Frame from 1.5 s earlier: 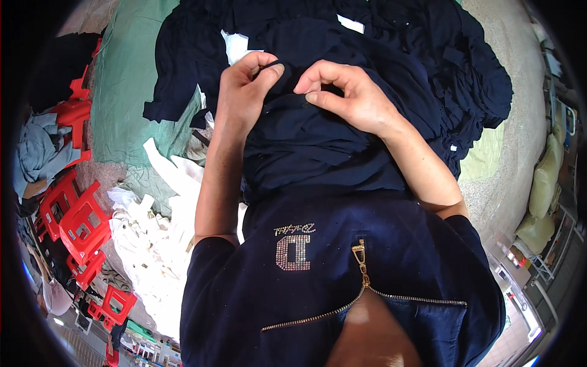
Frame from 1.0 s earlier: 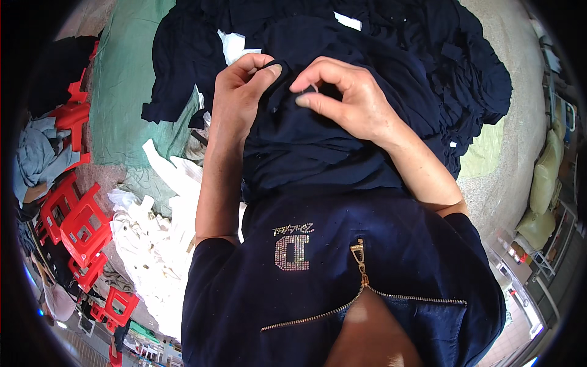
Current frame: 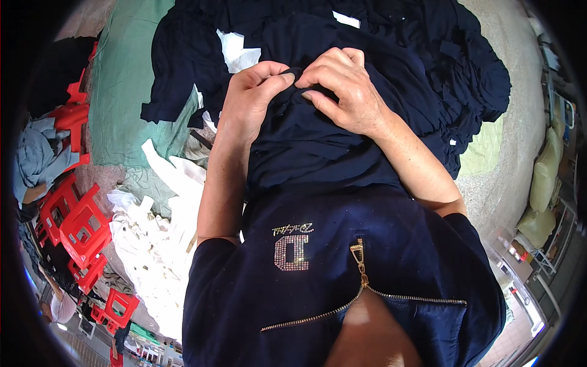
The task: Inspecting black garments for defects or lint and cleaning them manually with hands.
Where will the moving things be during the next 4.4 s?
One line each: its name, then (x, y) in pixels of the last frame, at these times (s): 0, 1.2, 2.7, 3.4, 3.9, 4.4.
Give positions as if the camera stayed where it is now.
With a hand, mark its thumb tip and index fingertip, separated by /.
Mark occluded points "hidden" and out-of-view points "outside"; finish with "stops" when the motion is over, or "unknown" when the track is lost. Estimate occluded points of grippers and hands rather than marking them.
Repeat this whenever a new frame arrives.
left hand: (288, 76)/(292, 74) (301, 93)/(297, 78) (298, 99)/(297, 87) (284, 77)/(277, 71) (284, 63)/(290, 58) (270, 49)/(273, 45)
right hand: (310, 92)/(305, 87) (314, 88)/(314, 87) (322, 91)/(325, 86) (338, 68)/(328, 62) (299, 72)/(302, 62) (301, 80)/(289, 77)

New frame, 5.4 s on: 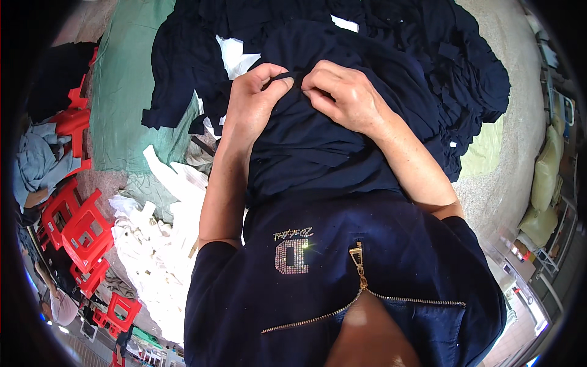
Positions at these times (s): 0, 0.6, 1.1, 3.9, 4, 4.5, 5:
left hand: (288, 82)/(287, 80) (290, 90)/(294, 83) (298, 95)/(291, 82) (272, 28)/(273, 20) (267, 32)/(275, 21) (292, 64)/(301, 59) (271, 51)/(276, 47)
right hand: (310, 95)/(310, 89) (302, 93)/(308, 92) (304, 91)/(300, 79) (448, 58)/(441, 47) (440, 53)/(434, 43) (304, 78)/(314, 65) (304, 115)/(309, 94)

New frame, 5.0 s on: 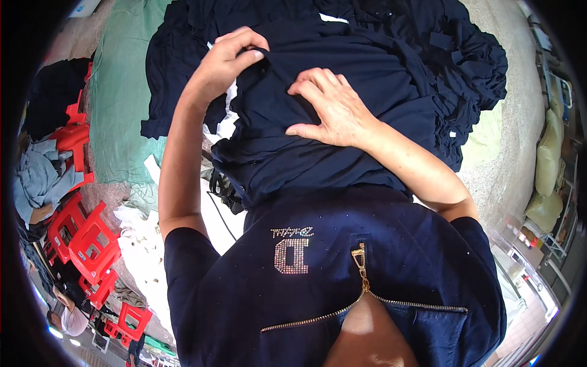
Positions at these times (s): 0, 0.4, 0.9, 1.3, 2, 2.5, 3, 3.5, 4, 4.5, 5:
left hand: (259, 56)/(263, 51) (267, 65)/(274, 62) (282, 54)/(288, 55) (284, 69)/(287, 69) (296, 76)/(297, 69) (299, 88)/(297, 79) (299, 91)/(300, 85) (302, 84)/(302, 79) (287, 73)/(284, 64) (286, 69)/(285, 64) (280, 54)/(281, 53)
right hand: (296, 116)/(299, 94) (367, 76)/(361, 70) (311, 76)/(301, 73) (313, 74)/(307, 66) (309, 78)/(311, 79) (308, 85)/(310, 77) (317, 93)/(317, 87) (322, 86)/(324, 81) (337, 58)/(328, 57) (297, 73)/(295, 69) (303, 83)/(298, 80)

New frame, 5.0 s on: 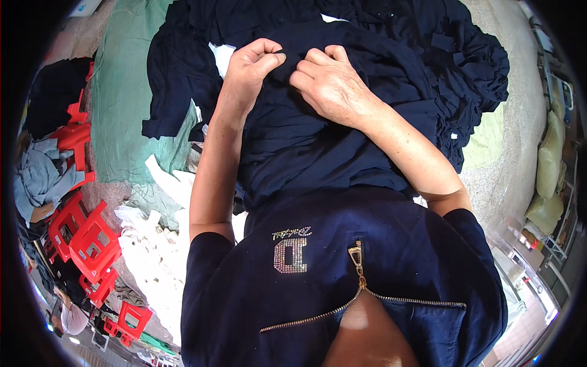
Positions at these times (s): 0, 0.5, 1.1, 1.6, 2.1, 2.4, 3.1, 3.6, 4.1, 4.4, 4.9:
black button-up shirt: (328, 108) (329, 111) (328, 111) (328, 112) (330, 111) (330, 112) (331, 113) (330, 111) (336, 111) (340, 111) (348, 116)
left hand: (282, 54)/(283, 54) (291, 79)/(295, 74) (303, 87)/(299, 75) (301, 83)/(301, 72) (303, 82)/(305, 69) (306, 92)/(304, 75) (294, 91)/(305, 79) (292, 79)/(298, 77) (289, 85)/(296, 80) (287, 85)/(294, 79) (298, 85)/(303, 83)
right hand: (304, 83)/(300, 80) (308, 82)/(310, 84) (309, 83)/(309, 71) (313, 83)/(318, 76) (322, 81)/(324, 75) (322, 87)/(324, 80) (316, 89)/(316, 81) (315, 85)/(307, 76) (321, 92)/(311, 83) (315, 103)/(315, 99) (326, 100)/(324, 97)

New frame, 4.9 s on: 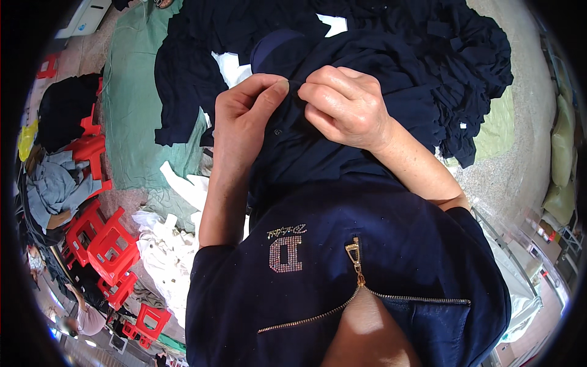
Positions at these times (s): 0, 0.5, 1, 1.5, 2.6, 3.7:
left hand: (282, 85)/(288, 84) (298, 103)/(293, 93) (291, 102)/(288, 91) (287, 92)/(287, 85) (253, 73)/(259, 68) (283, 104)/(282, 94)
right hand: (313, 97)/(308, 94) (308, 101)/(305, 92) (308, 98)/(311, 88) (306, 93)/(308, 88) (311, 104)/(293, 106) (296, 102)/(298, 102)

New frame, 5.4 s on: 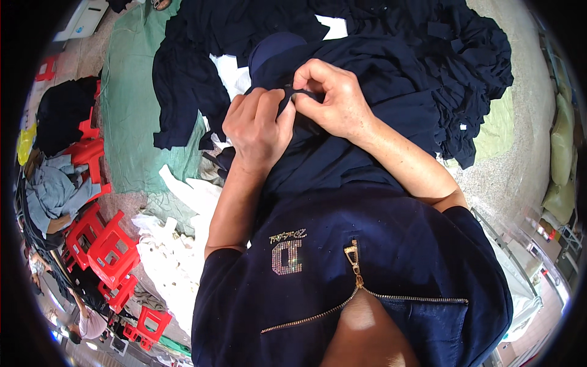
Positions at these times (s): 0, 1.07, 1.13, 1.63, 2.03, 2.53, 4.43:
black button-up shirt: (338, 112) (413, 46) (420, 41) stops
black button-up shirt: hidden (338, 142) (338, 142) (314, 144) (324, 128) (323, 133) (326, 135)
left hand: (286, 100)/(281, 95) (243, 112)/(246, 96) (229, 124)/(237, 104) (227, 154)/(231, 148) (261, 123)/(260, 101) (263, 106)/(261, 99) (276, 116)/(272, 106)

